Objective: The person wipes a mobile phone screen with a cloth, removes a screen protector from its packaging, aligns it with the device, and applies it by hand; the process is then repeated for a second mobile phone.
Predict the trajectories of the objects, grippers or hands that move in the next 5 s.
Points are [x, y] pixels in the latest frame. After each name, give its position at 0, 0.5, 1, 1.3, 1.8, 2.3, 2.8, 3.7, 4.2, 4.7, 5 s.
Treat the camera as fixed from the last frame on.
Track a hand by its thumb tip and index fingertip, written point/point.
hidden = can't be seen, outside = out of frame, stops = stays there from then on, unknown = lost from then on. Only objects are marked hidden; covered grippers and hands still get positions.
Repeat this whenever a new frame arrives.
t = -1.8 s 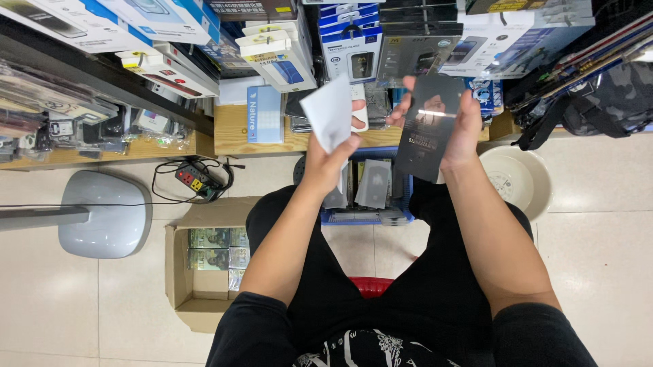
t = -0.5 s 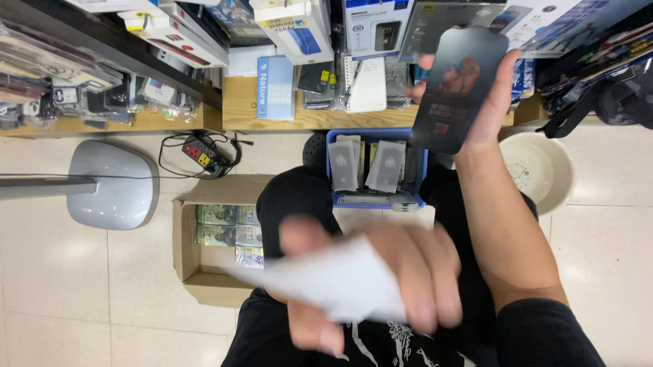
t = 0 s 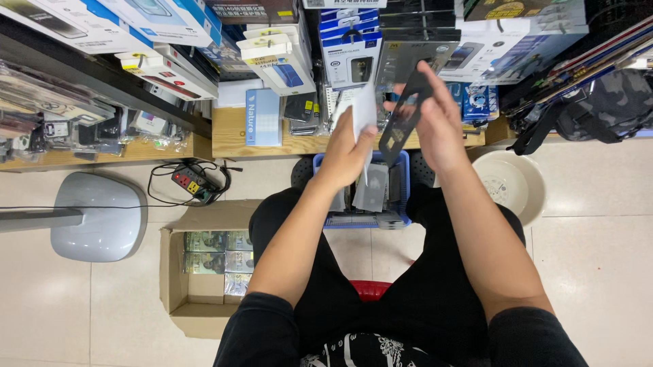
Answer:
black glass screen protector: [405, 114] [372, 133] [379, 145] [381, 147] [381, 150] [368, 150] [381, 127] [416, 124] [402, 135] [397, 131] [404, 123]
white translucent sleeve: [359, 117] [343, 130] [348, 148] [352, 155] [355, 170] [338, 149] [365, 130] [352, 143] [323, 144] [402, 174] [425, 187]
left hand: [374, 123]/[373, 104] [349, 121]/[399, 120] [349, 128]/[408, 142] [352, 130]/[411, 144] [361, 133]/[405, 136] [337, 144]/[401, 143] [396, 148]/[368, 102] [369, 157]/[351, 108] [345, 121]/[322, 99] [394, 159]/[393, 155] [395, 175]/[411, 168]
right hand: [424, 102]/[419, 64] [458, 95]/[418, 80] [448, 110]/[409, 94] [458, 108]/[452, 81] [398, 120]/[403, 140] [348, 182]/[353, 175] [389, 134]/[392, 87] [456, 94]/[404, 77] [438, 103]/[373, 115] [431, 120]/[383, 131] [418, 99]/[379, 113]

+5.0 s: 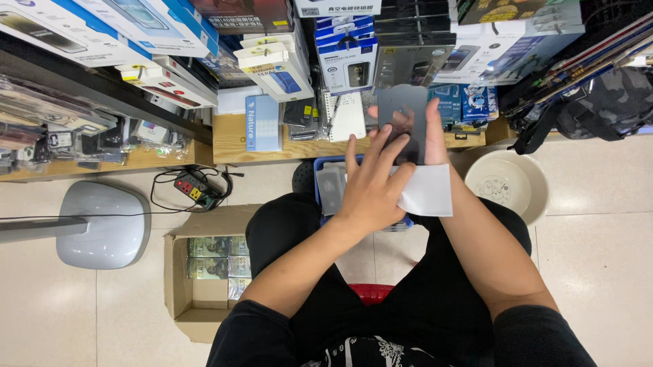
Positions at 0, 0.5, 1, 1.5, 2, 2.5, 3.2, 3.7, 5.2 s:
black glass screen protector: [402, 125] [403, 131] [395, 134] [432, 116] [412, 129] [401, 134] [402, 133] [438, 117] [359, 135]
white translucent sleeve: [424, 190] [437, 213] [434, 200] [454, 221] [430, 197] [430, 189] [419, 182] [452, 226] [329, 146]
left hand: [394, 178]/[410, 170] [409, 201]/[425, 188] [406, 190]/[427, 181] [415, 220]/[435, 205] [396, 196]/[425, 175] [409, 191]/[432, 156] [401, 194]/[437, 165] [431, 230]/[477, 209] [325, 123]/[388, 124]
right hand: [415, 102]/[377, 116] [440, 103]/[370, 110] [399, 121]/[381, 113] [474, 84]/[417, 83] [453, 97]/[378, 104] [429, 95]/[379, 108] [436, 110]/[391, 93] [487, 87]/[425, 80] [451, 102]/[435, 136]

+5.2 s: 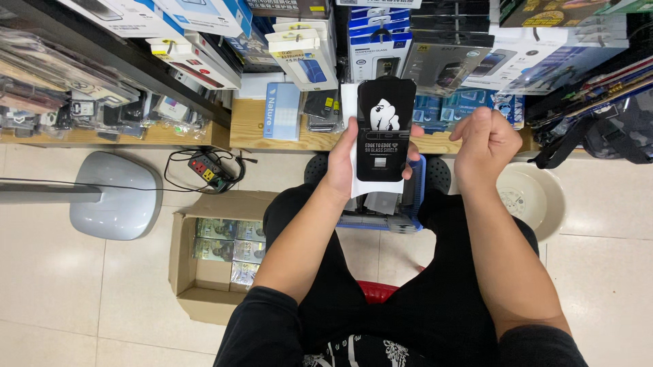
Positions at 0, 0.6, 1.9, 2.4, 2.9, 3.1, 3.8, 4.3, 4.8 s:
black glass screen protector: [384, 129] [390, 139] [401, 148] [399, 146] [383, 136] [364, 116] [356, 115] [356, 120] [390, 141]
white translucent sleeve: [352, 138] [360, 141] [376, 147] [368, 145] [356, 138] [335, 128] [326, 125] [327, 129] [359, 145]
left hand: [351, 114]/[415, 121] [366, 118]/[397, 116] [383, 127]/[420, 140] [374, 131]/[414, 144] [362, 114]/[395, 118] [341, 105]/[384, 104] [328, 103]/[378, 98] [327, 109]/[376, 102] [367, 129]/[404, 129]
right hand: [482, 105]/[460, 139] [392, 176]/[384, 122] [423, 159]/[432, 106] [429, 148]/[441, 90] [367, 184]/[363, 136] [349, 204]/[337, 161] [363, 210]/[346, 173] [366, 217]/[347, 179] [412, 162]/[415, 108]

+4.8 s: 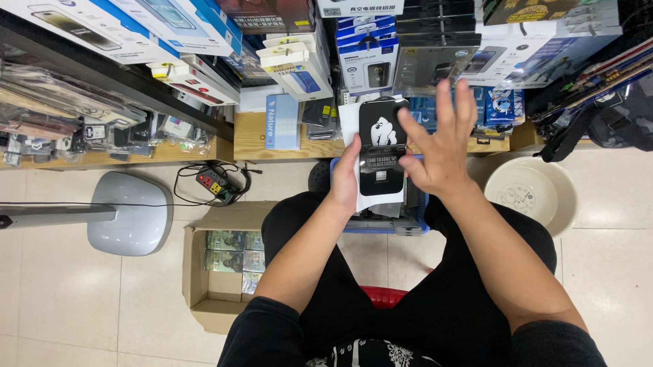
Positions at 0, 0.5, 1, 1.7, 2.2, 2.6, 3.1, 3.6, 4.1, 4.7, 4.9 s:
black glass screen protector: [383, 146] [390, 154] [405, 175] [408, 178] [471, 123] [481, 114] [483, 117] [484, 115] [445, 122] hidden hidden
white translucent sleeve: [353, 151] [368, 154] [385, 172] [383, 183] [396, 162] [409, 175] [415, 186] [414, 186] [428, 189] [389, 157] [367, 123]
left hand: [359, 135]/[396, 133] [368, 143]/[400, 140] [384, 142]/[432, 171] [388, 149]/[418, 156] [390, 149]/[387, 151] [396, 160]/[379, 173] [401, 168]/[399, 182] [404, 169]/[398, 184] [415, 171]/[421, 171] [382, 138]/[381, 139] [352, 118]/[346, 110]
right hand: [404, 165]/[403, 112] [413, 144]/[406, 97] [451, 155]/[404, 107] [454, 156]/[401, 114] [535, 82]/[487, 60] [548, 75]/[495, 59] [548, 76]/[491, 63] [548, 75]/[491, 61] [492, 88]/[458, 69] [407, 140]/[390, 129] [385, 158]/[389, 147]

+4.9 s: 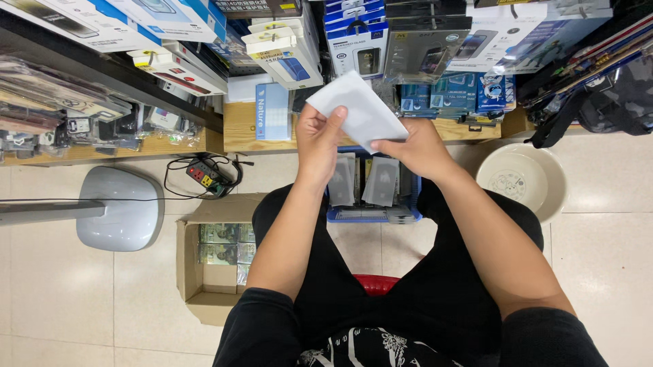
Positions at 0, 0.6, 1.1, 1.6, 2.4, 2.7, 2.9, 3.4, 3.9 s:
white translucent sleeve: [357, 112] [382, 136] [384, 125] [376, 120] [346, 180] [340, 183] stops
left hand: [342, 107]/[337, 100] [371, 122]/[342, 137] [372, 126]/[338, 121] [353, 122]/[351, 106] [318, 93]/[300, 118] [305, 92]/[301, 124] [306, 92]/[295, 124] [373, 125]/[361, 132] [369, 128]/[361, 122]
right hand: [377, 149]/[381, 137] [401, 120]/[419, 133] [396, 122]/[420, 121] [404, 122]/[396, 101] [369, 190]/[367, 186] [356, 201]/[361, 199] [364, 212]/[370, 216] [372, 192]/[396, 192] [393, 188]/[396, 188]

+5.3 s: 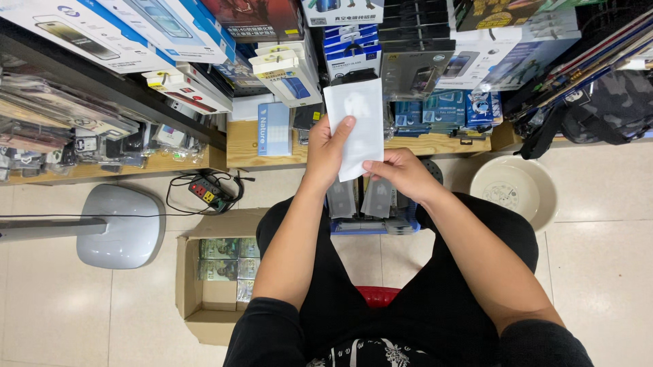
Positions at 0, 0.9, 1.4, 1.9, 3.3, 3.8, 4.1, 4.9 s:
black glass screen protector: [355, 80] [432, 118] [422, 136] [399, 155] [383, 154] [346, 133] [365, 142] [347, 130]
white translucent sleeve: [355, 128] [425, 174] [402, 191] [399, 190] [365, 157] [329, 139] [335, 145] [319, 135]
left hand: [353, 117]/[354, 123] [402, 168]/[401, 170] [385, 149]/[401, 153] [373, 144]/[413, 150] [361, 148]/[383, 141] [322, 122]/[363, 117] [342, 136]/[373, 130] [323, 114]/[361, 111]
right hand: [366, 165]/[361, 164] [474, 100]/[436, 77] [468, 97]/[434, 81] [437, 113]/[406, 101] [406, 159]/[404, 110] [350, 215]/[332, 181] [389, 176]/[386, 127] [339, 212]/[324, 181]

